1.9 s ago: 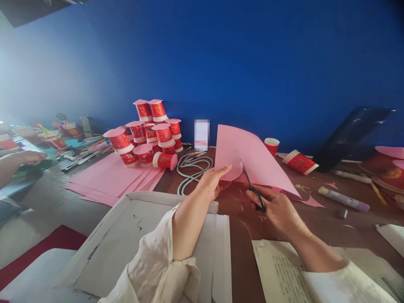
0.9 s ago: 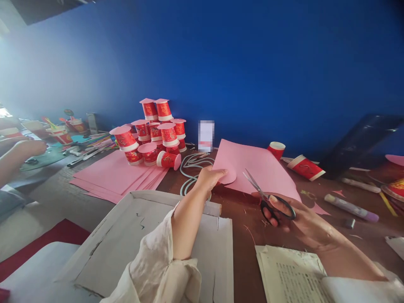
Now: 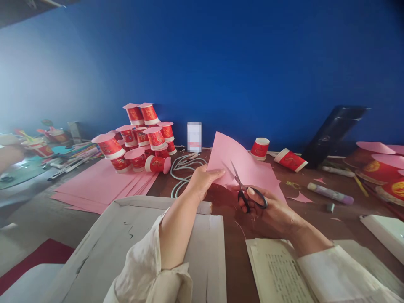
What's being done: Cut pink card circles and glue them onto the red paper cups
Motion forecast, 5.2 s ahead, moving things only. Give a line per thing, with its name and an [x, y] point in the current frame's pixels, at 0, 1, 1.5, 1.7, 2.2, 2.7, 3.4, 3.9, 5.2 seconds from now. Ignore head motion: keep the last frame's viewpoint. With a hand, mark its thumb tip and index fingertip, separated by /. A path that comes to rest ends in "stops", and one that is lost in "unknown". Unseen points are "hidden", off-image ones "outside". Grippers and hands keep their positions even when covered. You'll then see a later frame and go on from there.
pink card sheet: [243, 170] [255, 163] [258, 173] [259, 175] [258, 178] [258, 180] [251, 179] [252, 179] [256, 178]
left hand: [230, 170]/[226, 165] [232, 174]/[230, 167] [231, 177]/[230, 170] [230, 173]/[227, 169] [228, 174]/[225, 168] [227, 174]/[225, 168] [224, 169]/[224, 167] [223, 171]/[223, 168] [223, 173]/[223, 173]
right hand: [247, 189]/[236, 192] [245, 190]/[239, 188] [243, 192]/[236, 186] [240, 193]/[235, 185] [241, 195]/[235, 186] [240, 195]/[235, 187] [244, 197]/[243, 206] [244, 198]/[245, 207] [244, 200]/[246, 210]

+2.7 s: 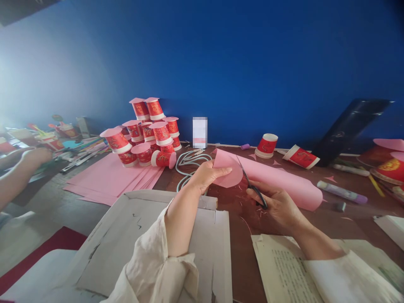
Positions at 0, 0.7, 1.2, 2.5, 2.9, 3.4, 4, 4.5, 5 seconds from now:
black-handled scissors: [251, 187] [251, 191] [250, 191] [252, 193] [251, 193] [251, 193] [251, 193] [252, 193] [259, 178]
pink card sheet: [266, 177] [258, 175] [259, 175] [264, 175] [264, 177] [265, 176] [264, 177] [264, 176] [277, 165]
left hand: [234, 169]/[232, 164] [231, 165]/[230, 163] [230, 166]/[229, 163] [230, 169]/[230, 169] [230, 170]/[229, 168] [230, 170]/[229, 167] [230, 170]/[228, 167] [230, 169]/[228, 167] [236, 161]/[234, 163]
right hand: [247, 191]/[241, 183] [251, 193]/[250, 202] [251, 194]/[251, 203] [251, 196]/[253, 206] [250, 195]/[254, 208] [251, 195]/[254, 207] [251, 196]/[254, 207] [251, 195]/[253, 205] [255, 182]/[251, 184]

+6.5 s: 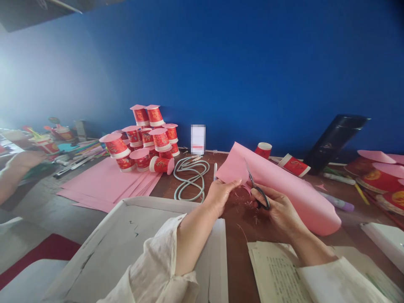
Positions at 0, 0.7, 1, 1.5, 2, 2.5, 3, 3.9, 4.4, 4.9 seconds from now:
pink card sheet: [278, 183] [265, 181] [267, 180] [269, 180] [269, 179] [268, 180] [268, 181] [268, 180] [268, 176] [268, 176]
right hand: [252, 191]/[247, 189] [255, 192]/[247, 200] [255, 191]/[248, 191] [253, 190]/[250, 197] [256, 188]/[247, 188] [256, 189]/[248, 189] [257, 189]/[252, 197] [258, 190]/[250, 186] [258, 190]/[255, 198] [259, 190]/[261, 201]

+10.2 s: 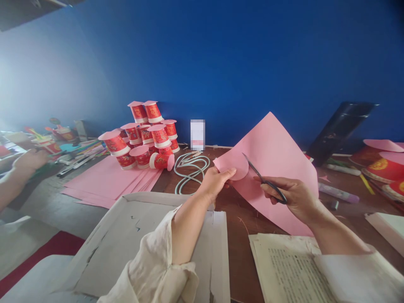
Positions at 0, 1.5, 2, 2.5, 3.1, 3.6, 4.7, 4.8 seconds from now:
black-handled scissors: [264, 182] [265, 180] [264, 180] [264, 179] [265, 177] [265, 178] [255, 180] [255, 180]
pink card sheet: [273, 167] [274, 169] [274, 170] [270, 176] [271, 175] [272, 175] [267, 171] [268, 172]
left hand: [237, 168]/[236, 172] [235, 166]/[233, 171] [236, 168]/[233, 173] [235, 168]/[232, 172] [236, 167]/[232, 172] [234, 167]/[231, 171] [232, 163]/[232, 164] [232, 163]/[231, 164]
right hand: [261, 185]/[255, 179] [262, 182]/[256, 179] [261, 184]/[254, 179] [261, 182]/[255, 177] [262, 181]/[256, 177] [262, 180]/[256, 176] [253, 183]/[247, 176] [253, 183]/[247, 176]

